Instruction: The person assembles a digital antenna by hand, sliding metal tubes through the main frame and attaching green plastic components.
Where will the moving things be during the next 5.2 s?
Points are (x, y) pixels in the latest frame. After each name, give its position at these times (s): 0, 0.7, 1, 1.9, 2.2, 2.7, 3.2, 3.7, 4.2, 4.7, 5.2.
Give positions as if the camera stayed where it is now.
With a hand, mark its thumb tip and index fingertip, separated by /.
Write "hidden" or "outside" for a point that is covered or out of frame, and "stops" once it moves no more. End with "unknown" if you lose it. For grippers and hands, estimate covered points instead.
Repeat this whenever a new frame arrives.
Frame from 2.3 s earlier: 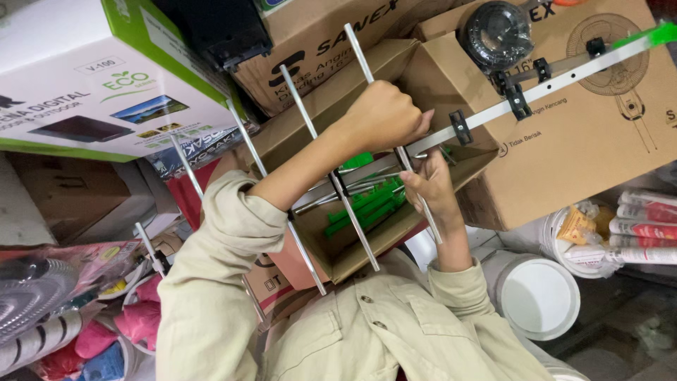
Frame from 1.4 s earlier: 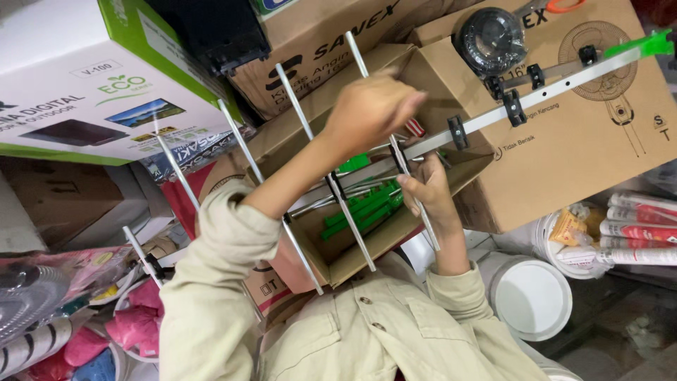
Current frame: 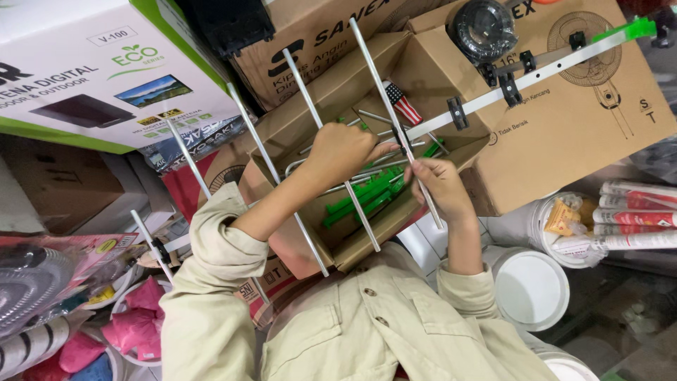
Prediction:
straight silver metal tube: hidden hidden hidden hidden hidden hidden hidden hidden (344, 147) (441, 115) (540, 166)
left hand: (394, 152)/(353, 157) (394, 149)/(355, 154) (392, 149)/(350, 154) (390, 138)/(362, 142) (392, 141)/(362, 145) (393, 142)/(364, 147) (395, 142)/(362, 149) (395, 140)/(365, 146) stops
right hand: (416, 163)/(410, 181) (449, 144)/(444, 137) (428, 149)/(420, 145) (403, 151)/(397, 149) (400, 161)/(391, 155) (400, 167)/(393, 161) (427, 142)/(418, 135) (427, 134)/(420, 127) (417, 137)/(416, 136) (508, 133)/(510, 126) (595, 185)/(593, 185)

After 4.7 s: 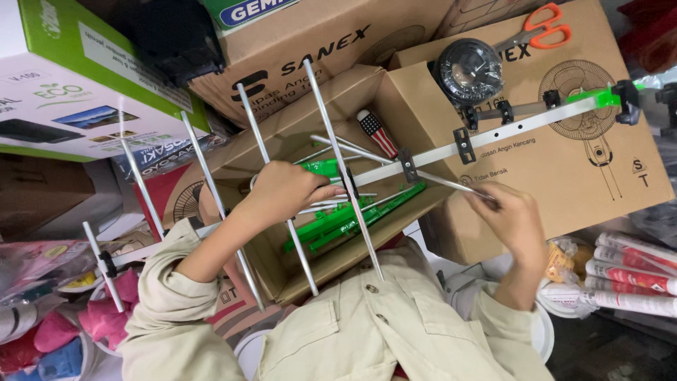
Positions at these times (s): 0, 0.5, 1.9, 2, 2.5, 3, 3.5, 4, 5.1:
straight silver metal tube: (404, 167) (511, 224) (407, 160) (409, 162) (406, 164) (408, 166) (403, 153) (403, 149) (409, 141)
left hand: (340, 196)/(316, 195) (338, 194)/(316, 191) (339, 197)/(318, 193) (339, 196)/(318, 192) (340, 197)/(316, 194) (340, 197)/(315, 195) (340, 199)/(315, 195) (341, 199)/(314, 195) (294, 185)/(289, 172)
right hand: (468, 197)/(472, 189) (563, 254)/(561, 253) (423, 242)/(416, 225) (419, 245)/(411, 226) (419, 241)/(410, 224) (425, 236)/(415, 222) (423, 220)/(415, 209) (419, 221)/(412, 197) (373, 240)/(391, 232)

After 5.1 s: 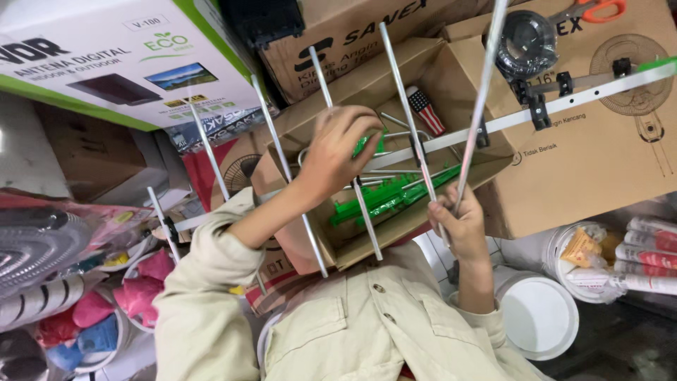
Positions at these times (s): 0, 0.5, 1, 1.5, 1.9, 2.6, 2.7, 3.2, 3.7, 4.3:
antenna frame with metal cross rods: (419, 148) (423, 159) (424, 161) (424, 162) (421, 163) (421, 162) (422, 162) (422, 162) (423, 161) (426, 158)
straight silver metal tube: (479, 106) (507, 111) (505, 125) (478, 126) (446, 149) (408, 148) (408, 148) (425, 145) (599, 145) (533, 123)
left hand: (379, 139)/(375, 125) (346, 188)/(326, 185) (348, 190)/(326, 186) (349, 191)/(329, 187) (350, 191)/(328, 186) (349, 190)/(329, 184) (349, 190)/(329, 182) (348, 190)/(329, 182) (349, 188)/(328, 184) (348, 185)/(339, 175)
right hand: (434, 205)/(451, 199) (447, 213)/(461, 212) (447, 210)/(455, 213) (442, 211)/(449, 215) (397, 261)/(417, 248) (373, 238)/(389, 244) (374, 239)/(390, 242) (376, 239)/(392, 234) (483, 217)/(501, 220) (440, 166)/(469, 162)

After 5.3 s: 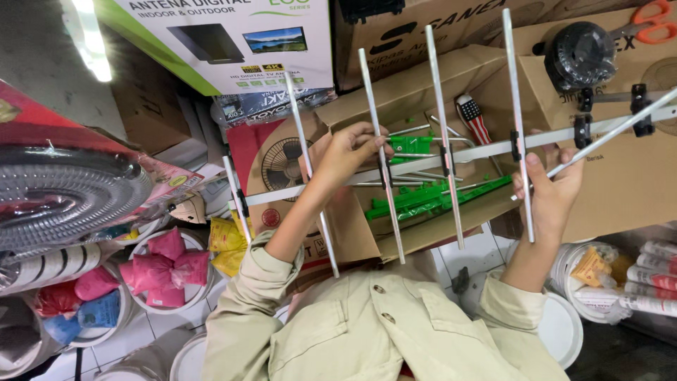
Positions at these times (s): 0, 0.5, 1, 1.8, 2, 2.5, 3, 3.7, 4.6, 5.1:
antenna frame with metal cross rods: (516, 145) (521, 146) (524, 143) (520, 144) (521, 145) (521, 143) (519, 142) (529, 127) (498, 143) (514, 140)
straight silver metal tube: (603, 141) (618, 127) (624, 139) (421, 119) (418, 120) (423, 119) (636, 108) (591, 82) (560, 106) (564, 106)
left hand: (381, 139)/(387, 135) (386, 138)/(391, 135) (389, 136)/(392, 135) (390, 132)/(390, 141) (391, 135)/(386, 144) (389, 131)/(387, 141) (385, 130)/(385, 134) (545, 114)/(581, 74) (533, 143)/(515, 136) (613, 99)/(557, 129)
right hand: (529, 157)/(560, 161) (532, 160)/(560, 159) (537, 162)/(571, 155) (398, 211)/(415, 207) (398, 210)/(415, 208) (399, 207)/(412, 203) (540, 190)/(552, 201) (526, 176)/(537, 179) (573, 168)/(549, 182) (574, 168)/(554, 163)

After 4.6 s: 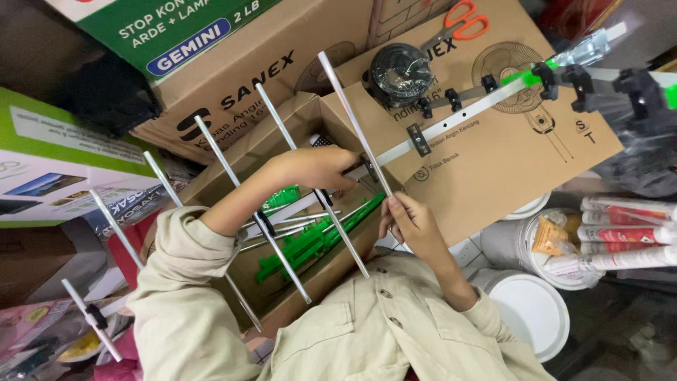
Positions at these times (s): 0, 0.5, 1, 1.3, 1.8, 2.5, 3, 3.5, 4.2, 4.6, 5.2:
left hand: (352, 188)/(340, 182) (376, 142)/(374, 164) (374, 152)/(362, 174) (367, 150)/(363, 153) (327, 158)/(303, 162) (335, 156)/(355, 172) (330, 163)/(339, 168) (362, 143)/(355, 139) (375, 153)/(372, 163) (374, 156)/(367, 162) (376, 153)/(364, 164)
right hand: (394, 200)/(386, 214) (394, 200)/(384, 195) (388, 203)/(377, 205) (387, 206)/(376, 207) (399, 200)/(386, 184) (387, 200)/(386, 173) (386, 188)/(380, 166) (380, 188)/(377, 169) (378, 193)/(378, 166) (374, 191)/(377, 161) (377, 191)/(380, 167)

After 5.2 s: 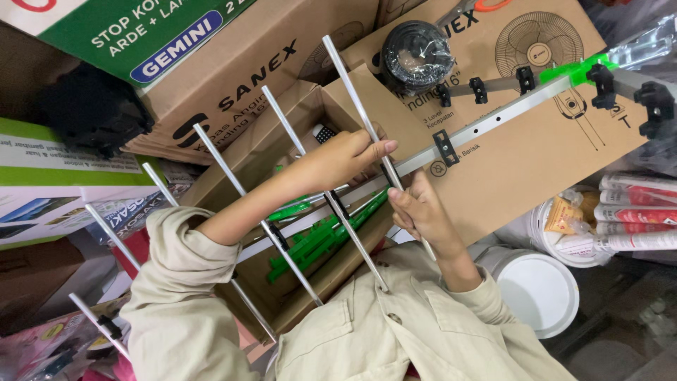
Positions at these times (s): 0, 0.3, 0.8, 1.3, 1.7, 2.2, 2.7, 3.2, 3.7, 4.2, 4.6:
left hand: (394, 146)/(378, 157) (396, 147)/(378, 159) (393, 152)/(384, 158) (396, 150)/(391, 151) (395, 143)/(388, 153) (388, 136)/(384, 130) (359, 94)/(363, 77) (357, 92)/(358, 91) (363, 174)/(354, 117) (365, 183)/(364, 141) (349, 199)/(345, 154)
right hand: (395, 188)/(395, 158) (393, 189)/(399, 152) (397, 190)/(397, 150) (398, 185)/(393, 159) (397, 182)/(394, 156) (416, 184)/(400, 180) (406, 199)/(392, 183) (409, 198)/(390, 181) (433, 182)/(431, 147) (407, 192)/(421, 142) (406, 191)/(422, 141)

